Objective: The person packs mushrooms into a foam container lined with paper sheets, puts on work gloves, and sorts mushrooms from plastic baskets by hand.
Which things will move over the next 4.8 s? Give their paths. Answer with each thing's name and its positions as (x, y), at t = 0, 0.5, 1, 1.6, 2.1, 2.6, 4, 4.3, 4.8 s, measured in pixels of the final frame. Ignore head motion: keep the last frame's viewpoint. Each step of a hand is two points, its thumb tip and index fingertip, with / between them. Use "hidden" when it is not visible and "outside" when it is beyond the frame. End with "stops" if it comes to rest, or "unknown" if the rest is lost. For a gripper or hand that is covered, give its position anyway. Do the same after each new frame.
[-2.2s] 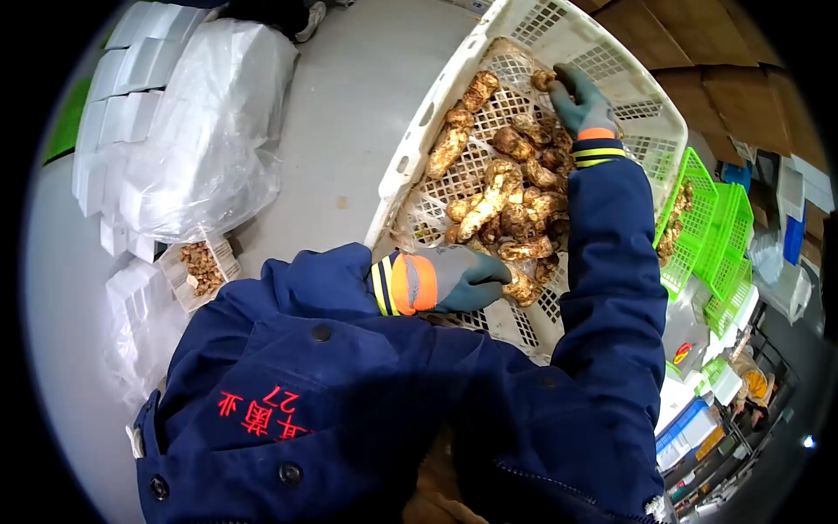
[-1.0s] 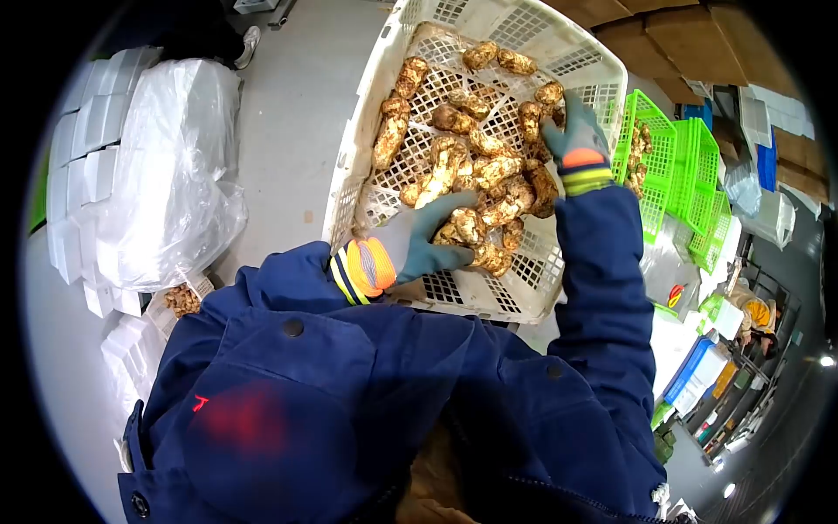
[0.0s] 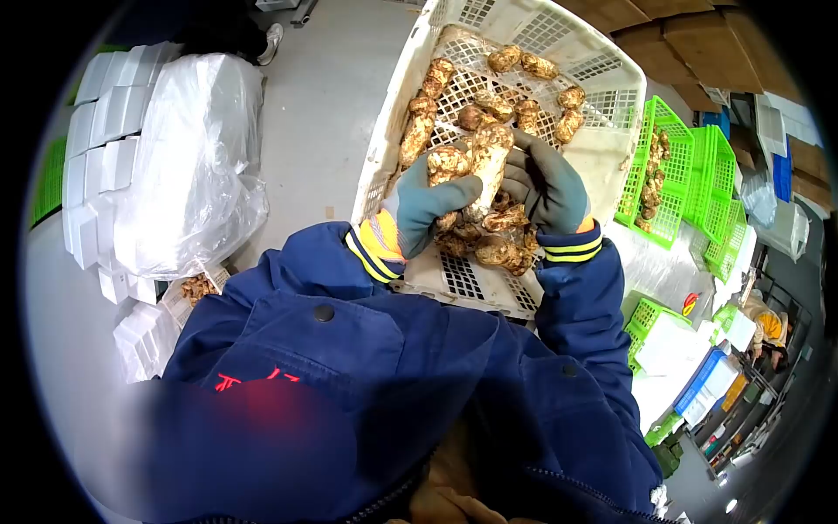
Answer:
mushroom with mottled golden cap: (448, 170) (441, 172) (438, 168) (386, 145) (388, 146) (395, 143) (372, 130) (379, 127) (390, 125)
long pale mushroom with dark cap: (487, 164) (502, 169) (482, 190) (428, 150) (432, 150) (439, 150) (421, 127) (428, 127) (438, 126)
long pale mushroom with round cap: hidden hidden hidden (479, 165) (479, 165) (479, 165) (479, 165) (470, 152) (472, 119)
thick curved brown mushroom: hidden (566, 190) (566, 190) (566, 190) (566, 190) (555, 184) (558, 113) (565, 126) (565, 126)
left hand: (471, 186)/(477, 155) (463, 181)/(472, 157) (456, 204)/(470, 168) (403, 140)/(444, 128) (413, 147)/(447, 132) (414, 148)/(442, 135) (398, 122)/(431, 106) (406, 120)/(438, 106) (421, 119)/(446, 108)
right hand: (530, 149)/(510, 134) (494, 195)/(518, 150) (516, 198)/(521, 166) (525, 191)/(516, 158) (596, 127)/(597, 110) (563, 181)/(568, 158) (548, 125)/(565, 109) (423, 239)/(420, 215) (499, 195)/(499, 167)

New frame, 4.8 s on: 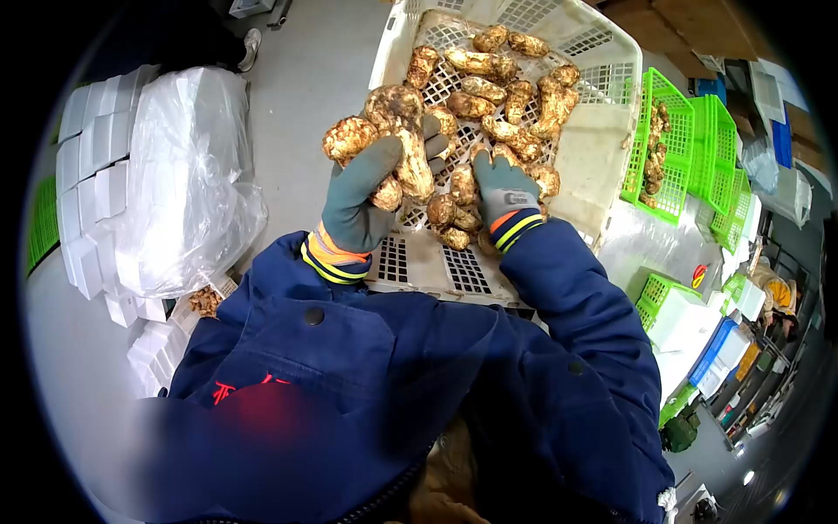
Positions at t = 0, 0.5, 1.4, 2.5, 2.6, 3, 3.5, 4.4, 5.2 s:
mushroom with mottled golden cap: (356, 148) (400, 152) (412, 142) hidden hidden hidden (376, 137) stops
long pale mushroom with dark cap: (407, 140) (440, 162) (445, 131) (440, 147) (441, 149) (437, 156) (444, 161) (446, 159) (450, 156)
thick mushroom with orange-brown cap: (504, 157) (497, 179) (484, 133) (407, 145) (408, 146) (403, 154) (413, 157) stops
left hand: (385, 141)/(415, 116) (426, 158)/(451, 147) (441, 150)/(452, 132) (372, 132)/(439, 112) (383, 139)/(440, 112) (368, 145)/(441, 117) (384, 147)/(444, 122) (395, 148)/(448, 121) (394, 145)/(454, 126)
right hand: (490, 187)/(488, 158) (532, 128)/(490, 142) (468, 163)/(490, 113) (570, 194)/(566, 171) (552, 217)/(547, 202) (510, 248)/(510, 222) (541, 114)/(569, 106) (522, 159)/(530, 132) (544, 129)/(567, 114)

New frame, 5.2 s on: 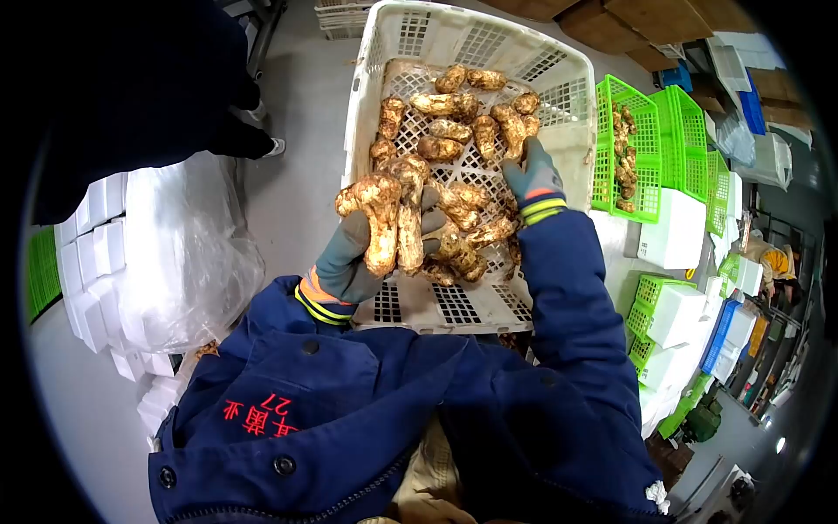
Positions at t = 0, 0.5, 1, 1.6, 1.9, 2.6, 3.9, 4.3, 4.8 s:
mushroom with mottled golden cap: (347, 202) hidden hidden hidden hidden hidden (331, 190) (597, 321) (642, 437)
long pale mushroom with dark cap: (410, 214) (364, 211) (340, 187) (348, 193) (299, 197) (286, 202) (399, 226) (601, 352) (627, 452)
thick mushroom with orange-brown cap: (380, 221) (327, 225) (304, 200) (316, 207) (266, 215) (262, 218) (366, 217) (594, 344) (629, 447)
long pale mushroom with round cap: hidden (398, 183) (398, 183) (398, 183) (398, 183) (378, 191) (485, 235) (632, 419) (627, 476)
slender mottled mushroom: (491, 232) (491, 232) (491, 232) (489, 178) (514, 165) hidden hidden hidden hidden
left hand: (356, 215)/(412, 182) (292, 227)/(369, 165) (266, 203)/(340, 148) (281, 209)/(350, 159) (236, 231)/(295, 158) (230, 234)/(284, 166) (331, 204)/(413, 177) (601, 352)/(613, 325) (640, 449)/(636, 441)
right hand: (508, 160)/(529, 140) (524, 163)/(527, 147) (441, 200)/(444, 165) (500, 184)/(496, 146) (443, 178)/(426, 154) (382, 170)/(403, 138) (503, 229)/(494, 182) (625, 392)/(625, 349) (620, 471)/(626, 450)

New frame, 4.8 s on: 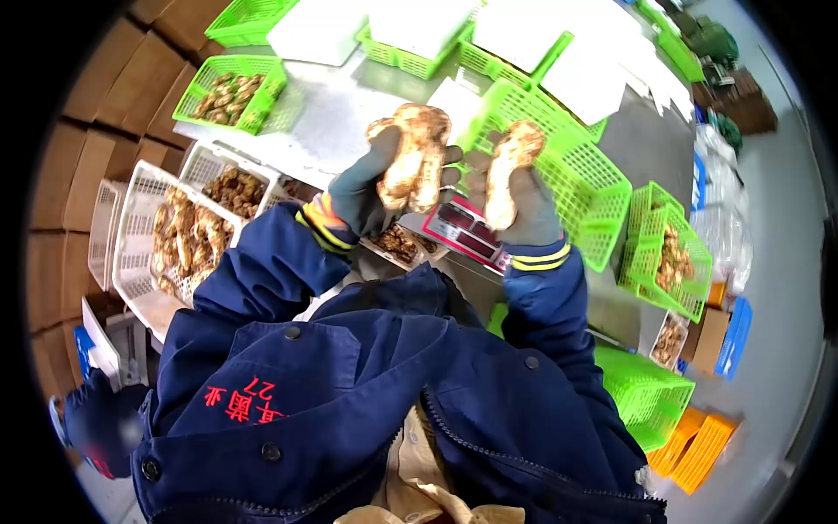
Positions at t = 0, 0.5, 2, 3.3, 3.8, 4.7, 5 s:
large white plastic basket of mushrooms: (177, 242) (177, 242) (185, 260) (172, 421) (301, 445) (440, 488) (445, 478)
long pale mushroom with dark cap: (429, 160) (528, 160) hidden hidden hidden hidden hidden
thick mushroom with orange-brown cap: (406, 157) (511, 167) hidden hidden hidden hidden hidden
long pale mushroom with round cap: (508, 170) (560, 184) hidden hidden hidden hidden hidden
left hand: (395, 138)/(440, 129) (543, 159)/(542, 157) (154, 313)/(160, 304) (129, 365)/(137, 359) (297, 403)/(303, 399) (433, 444)/(436, 433) (458, 444)/(466, 435)
right hand: (526, 172)/(492, 144) (562, 183)/(561, 165) (210, 288)/(219, 284) (173, 428)/(174, 426) (257, 445)/(257, 443) (383, 501)/(385, 495) (381, 472)/(384, 468)

